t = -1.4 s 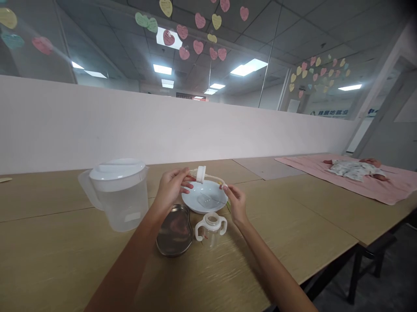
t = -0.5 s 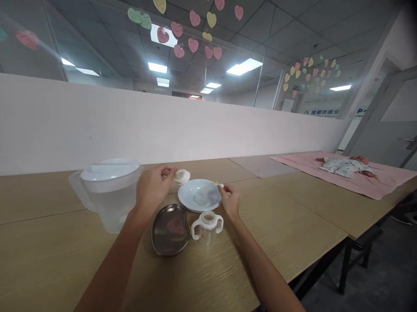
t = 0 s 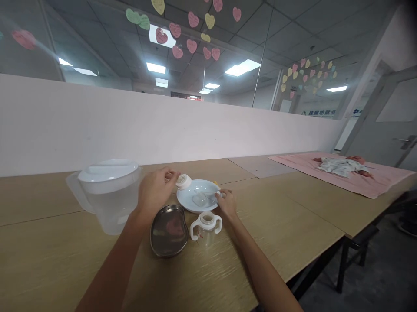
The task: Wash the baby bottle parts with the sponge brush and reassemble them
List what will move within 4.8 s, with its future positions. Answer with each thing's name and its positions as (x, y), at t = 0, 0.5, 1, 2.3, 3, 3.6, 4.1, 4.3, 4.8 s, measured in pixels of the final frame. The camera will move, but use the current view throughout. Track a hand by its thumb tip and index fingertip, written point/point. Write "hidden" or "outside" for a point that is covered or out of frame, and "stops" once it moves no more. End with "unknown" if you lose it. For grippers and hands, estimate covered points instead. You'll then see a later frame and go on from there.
translucent lidded pitcher: (110, 197) (110, 197) (110, 197) (110, 197) (110, 197) (110, 197) (103, 202) (105, 201) (109, 197)
white screw ring: (184, 182) (192, 187) (219, 202) (222, 188) (210, 201) hidden hidden hidden hidden
clear silicone nipple: (179, 179) (188, 182) hidden (191, 189) hidden hidden hidden hidden hidden
left hand: (179, 173)/(177, 178) (188, 177)/(189, 180) (217, 195)/(217, 198) (194, 191)/(193, 188) (187, 193)/(188, 184) (74, 161)/(54, 166) (110, 178)/(54, 165) (102, 173)/(67, 166) (110, 182)/(75, 166)
right hand: (217, 193)/(218, 192) (223, 187)/(221, 187) (212, 201)/(210, 189) (216, 188)/(224, 183) (202, 201)/(207, 200) (199, 203)/(202, 205) (201, 201)/(203, 201) stops

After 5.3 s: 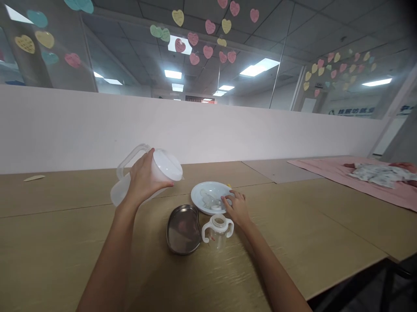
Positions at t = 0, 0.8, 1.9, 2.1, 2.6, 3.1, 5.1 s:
translucent lidded pitcher: (146, 177) (169, 176) (171, 177) (177, 178) (186, 186) (187, 187) hidden
left hand: (175, 183)/(159, 149) (192, 195)/(190, 160) (194, 195)/(190, 159) (195, 191)/(185, 157) (209, 217)/(212, 168) (210, 216)/(218, 170) unknown

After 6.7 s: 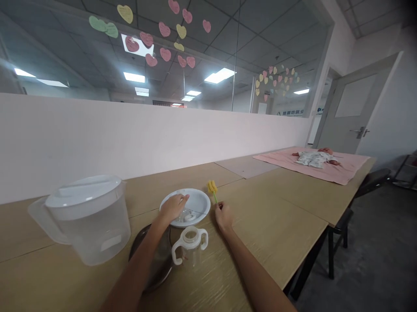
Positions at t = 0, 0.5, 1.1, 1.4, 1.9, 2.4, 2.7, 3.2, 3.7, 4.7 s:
yellow sponge brush with green handle: (213, 191) (219, 175) (201, 183) (201, 183) (199, 182) (190, 186) (186, 190) (184, 195) (190, 189) (183, 202)
bottle straw with white weight: (184, 201) (183, 188) (179, 199) (180, 200) (181, 196) (175, 188) (171, 184) (164, 183) (173, 189) (160, 186)
left hand: (188, 195)/(186, 204) (184, 181)/(181, 179) (186, 185)/(185, 183) (188, 185)/(188, 185) (184, 182)/(187, 187) (173, 179)/(172, 176) (168, 176)/(169, 176) (158, 175)/(159, 173) (169, 180)/(170, 178) (154, 175)/(154, 172)
right hand: (217, 205)/(215, 208) (225, 197)/(222, 196) (213, 202)/(211, 210) (212, 202)/(211, 211) (212, 201)/(208, 208) (208, 204)/(204, 199) (207, 206)/(202, 202) (206, 208)/(202, 206) (210, 206)/(206, 203) (207, 211)/(205, 211)

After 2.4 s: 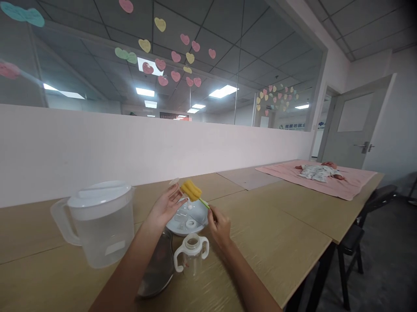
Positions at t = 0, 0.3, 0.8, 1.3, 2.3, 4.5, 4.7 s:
yellow sponge brush with green handle: (194, 193) (190, 197) (189, 202) (195, 196) (187, 208) (197, 199) (197, 199)
bottle straw with white weight: (180, 195) (176, 191) (170, 190) (178, 196) (166, 193) (145, 257) (145, 257)
left hand: (178, 187)/(178, 184) (174, 184)/(175, 183) (165, 182)/(166, 180) (175, 188)/(176, 185) (162, 182)/(162, 179) (161, 218)/(163, 218) (160, 210)/(165, 208)
right hand: (210, 212)/(206, 208) (209, 214)/(205, 210) (209, 216)/(204, 215) (212, 215)/(208, 212) (210, 219)/(207, 220) (215, 214)/(215, 220) (215, 214)/(215, 220)

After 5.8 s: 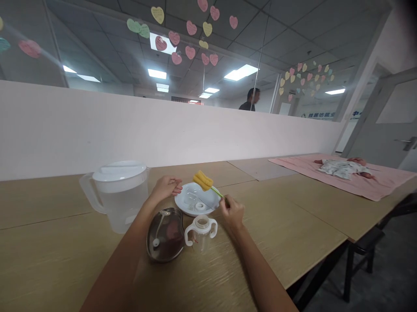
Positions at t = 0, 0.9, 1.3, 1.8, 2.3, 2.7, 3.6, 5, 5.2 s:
yellow sponge brush with green handle: (206, 183) (205, 183) (205, 183) (207, 182) (203, 194) (207, 185) (206, 191) (211, 183) (211, 183)
clear bottle cap: (190, 199) (190, 199) (190, 197) (188, 176) (197, 190) (201, 181) (200, 188) hidden hidden
left hand: (180, 181)/(182, 183) (185, 195)/(186, 194) (191, 196)/(192, 197) (190, 180)/(194, 166) (193, 194)/(213, 171) (201, 176)/(202, 175) (202, 180)/(196, 190) unknown

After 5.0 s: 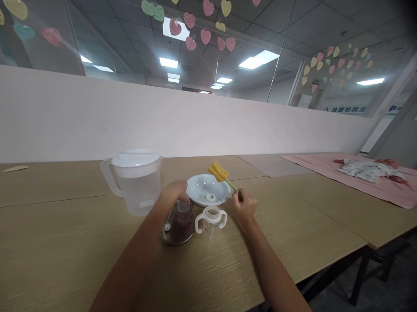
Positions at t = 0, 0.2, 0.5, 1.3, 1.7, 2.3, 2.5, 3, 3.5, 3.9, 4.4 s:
yellow sponge brush with green handle: (222, 175) (221, 175) (221, 175) (221, 174) (219, 177) (214, 180) (212, 181) (210, 184) (216, 177) stops
clear silicone nipple: hidden hidden hidden (199, 182) (206, 178) (205, 173) (207, 172) (207, 170) (201, 168) stops

